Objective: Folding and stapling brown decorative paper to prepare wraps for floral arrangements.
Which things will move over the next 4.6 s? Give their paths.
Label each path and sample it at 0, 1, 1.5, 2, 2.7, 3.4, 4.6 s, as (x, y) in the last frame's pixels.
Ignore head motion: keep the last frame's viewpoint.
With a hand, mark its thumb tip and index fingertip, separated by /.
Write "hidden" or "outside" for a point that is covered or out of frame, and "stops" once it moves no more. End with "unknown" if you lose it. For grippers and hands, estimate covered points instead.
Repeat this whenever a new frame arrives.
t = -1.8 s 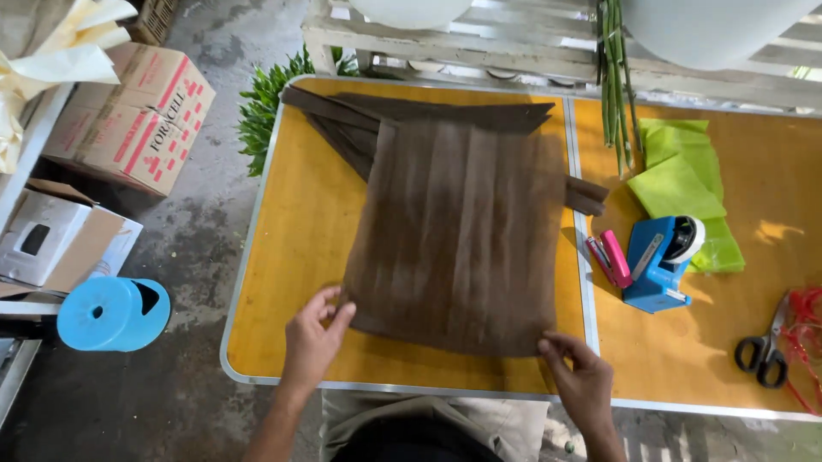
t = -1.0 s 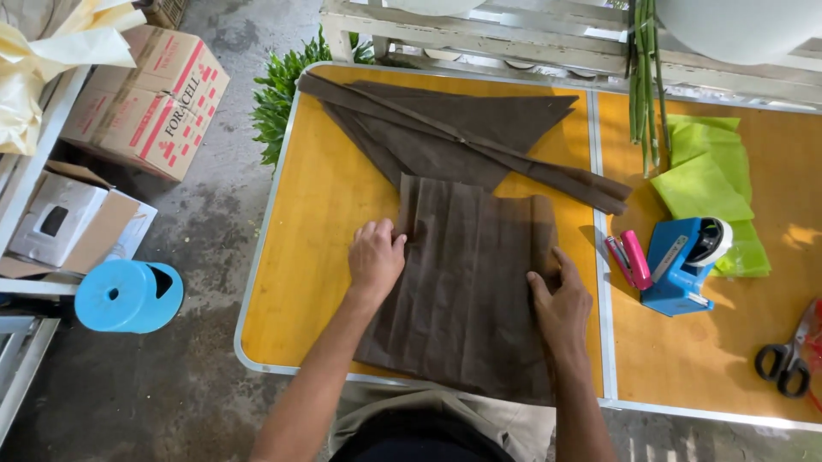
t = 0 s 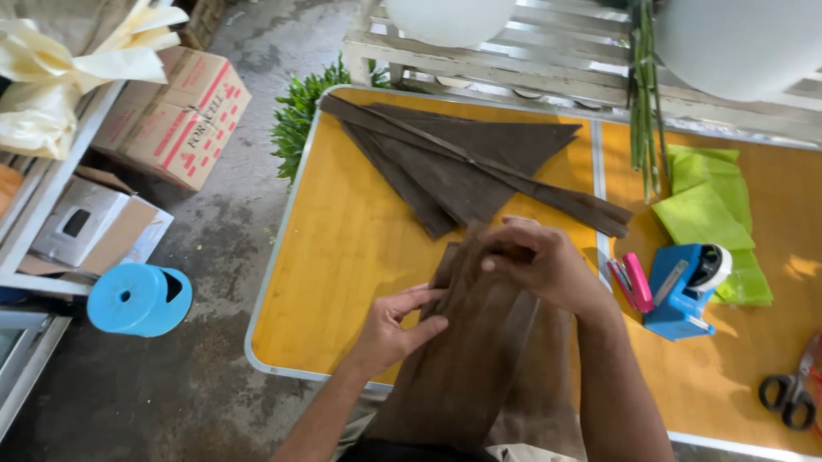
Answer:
square brown wrapping sheet: (485, 341) (458, 344) (459, 363) (490, 330) (479, 326) (478, 326) (469, 308)
left hand: (446, 323)/(448, 293) (420, 250)/(426, 252) (435, 267)/(449, 255) (398, 330)/(380, 349) (364, 362)/(354, 357) (338, 350)/(339, 349) (333, 322)/(343, 325)
right hand: (481, 267)/(479, 245) (487, 253)/(476, 251) (458, 277)/(455, 278) (508, 211)/(511, 217) (513, 198)/(529, 199) (515, 226)/(530, 171) (542, 180)/(544, 178)

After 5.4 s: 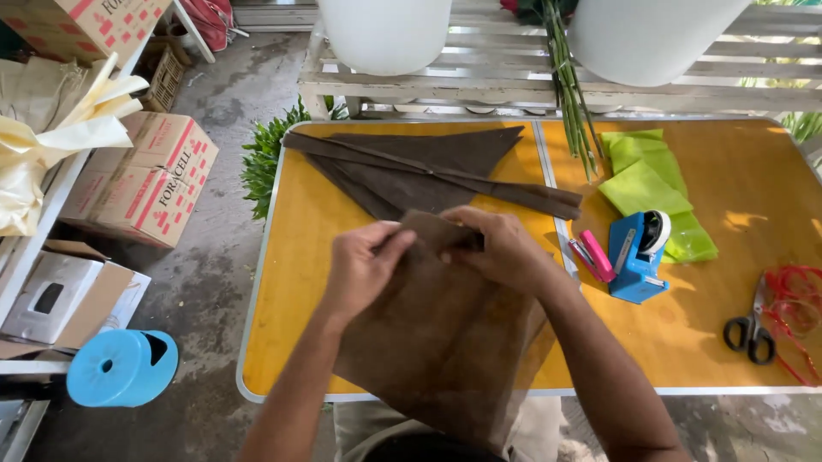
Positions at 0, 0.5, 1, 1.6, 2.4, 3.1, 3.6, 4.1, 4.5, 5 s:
square brown wrapping sheet: (439, 326) (381, 298) (397, 299) (407, 288) (418, 293) (436, 306) (439, 299) (434, 295) (430, 298) (431, 284)
left hand: (417, 235)/(415, 234) (279, 224)/(282, 236) (286, 231)/(285, 245) (293, 238)/(288, 254) (300, 248)/(301, 262) (354, 246)/(345, 256) (401, 236)/(400, 217) (453, 267)/(448, 232) (448, 267)/(448, 231) (453, 253)/(441, 222)
right hand: (446, 258)/(437, 224) (477, 238)/(483, 229) (503, 219)/(519, 197) (514, 208)/(515, 205) (527, 200)/(552, 191) (500, 222)/(512, 216) (498, 216)/(509, 212) (489, 225)/(498, 195) (441, 281)/(449, 254) (501, 261)/(508, 238)

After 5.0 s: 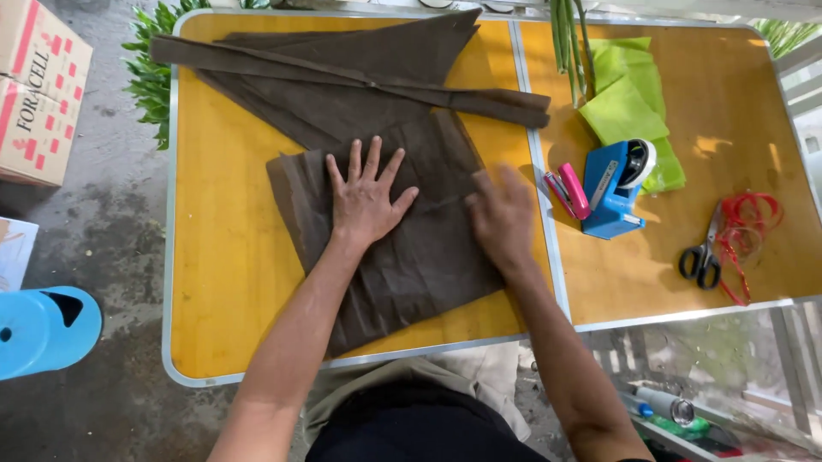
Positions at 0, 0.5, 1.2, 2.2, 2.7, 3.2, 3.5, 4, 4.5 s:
pink stapler: (568, 193) (470, 226) (413, 321) (515, 256) (387, 278) (364, 303) (327, 371) (342, 345) (441, 279)
right hand: (471, 198)/(479, 171) (455, 241)/(454, 218) (421, 321)/(406, 310) (503, 260)/(517, 243) (391, 288)/(384, 266) (372, 310)/(369, 294) (335, 369)/(324, 358) (341, 349)/(339, 338) (440, 291)/(445, 270)

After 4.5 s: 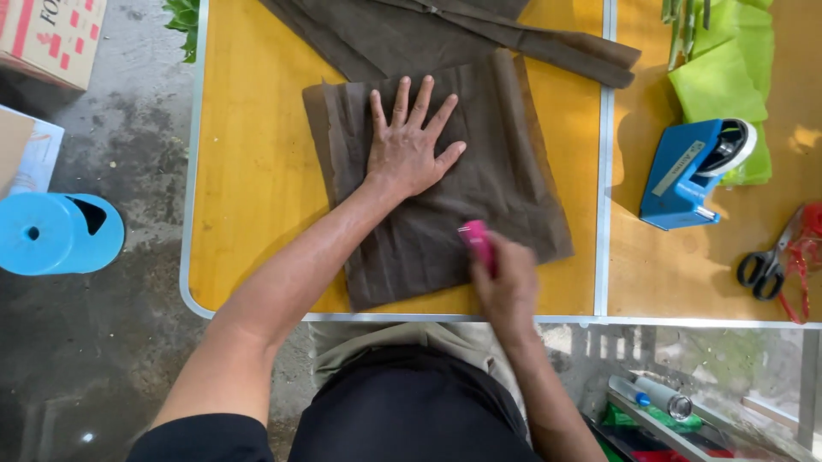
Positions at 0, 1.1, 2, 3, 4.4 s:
pink stapler: (478, 244) (365, 306) (380, 272) (573, 236) (481, 128)
left hand: (463, 145)/(455, 93) (465, 146)/(455, 95) (462, 137)/(453, 85) (409, 247)/(391, 203) (448, 261)/(425, 217)
right hand: (477, 257)/(486, 235) (373, 307)/(363, 296) (390, 281)/(385, 262) (561, 236)/(583, 223) (483, 138)/(489, 120)

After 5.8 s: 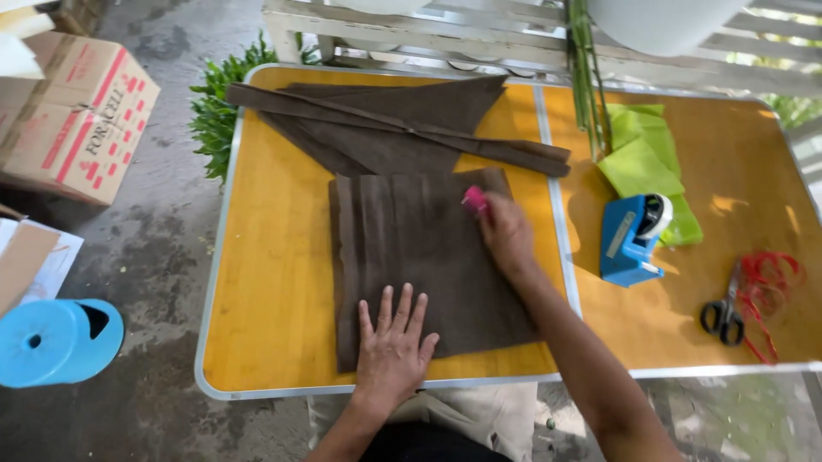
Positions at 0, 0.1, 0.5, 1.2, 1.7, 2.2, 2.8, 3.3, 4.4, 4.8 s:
square brown wrapping sheet: (432, 267) (435, 268) (434, 267) (439, 278) (439, 304) (450, 278) (438, 281) (415, 298) (465, 311) (467, 294)
pink stapler: (477, 201) (523, 179) (582, 204) stops
left hand: (438, 337)/(424, 294) (438, 337)/(424, 295) (438, 340)/(422, 298) (371, 352)/(374, 329) (353, 388)/(384, 376) (418, 299)/(389, 306) (357, 334)/(380, 336) (353, 254)/(359, 253) (402, 298)/(424, 298) (402, 276)/(417, 294)
right hand: (482, 211)/(484, 197) (513, 183)/(524, 175) (576, 218)/(595, 195) (498, 313)/(490, 286) (504, 331)/(494, 305) (500, 332)/(508, 340) (474, 370)/(472, 350) outside/(436, 451) (392, 389)/(390, 381) (462, 307)/(457, 292)

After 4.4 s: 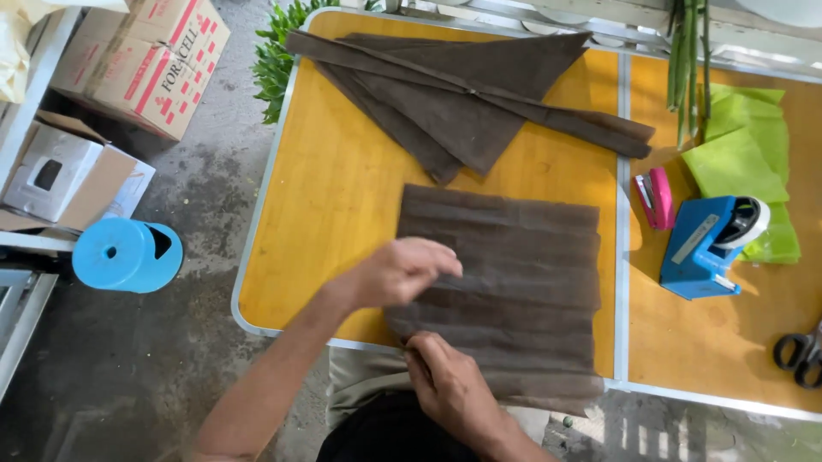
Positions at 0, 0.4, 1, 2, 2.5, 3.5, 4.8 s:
square brown wrapping sheet: (498, 295) (503, 277) (517, 268) (486, 242) (488, 254) (492, 246) (490, 243)
left hand: (435, 271)/(457, 274) (438, 248)/(451, 269) (430, 243)/(428, 245) (405, 264)/(397, 267) (407, 263)/(400, 259) (366, 269)/(360, 253) (372, 262)/(363, 264)
right hand: (410, 358)/(409, 350) (496, 290)/(493, 274) (572, 353)/(586, 256) (597, 310)/(602, 265) (567, 293)/(575, 291) (578, 270)/(584, 273) (575, 264)/(581, 268)

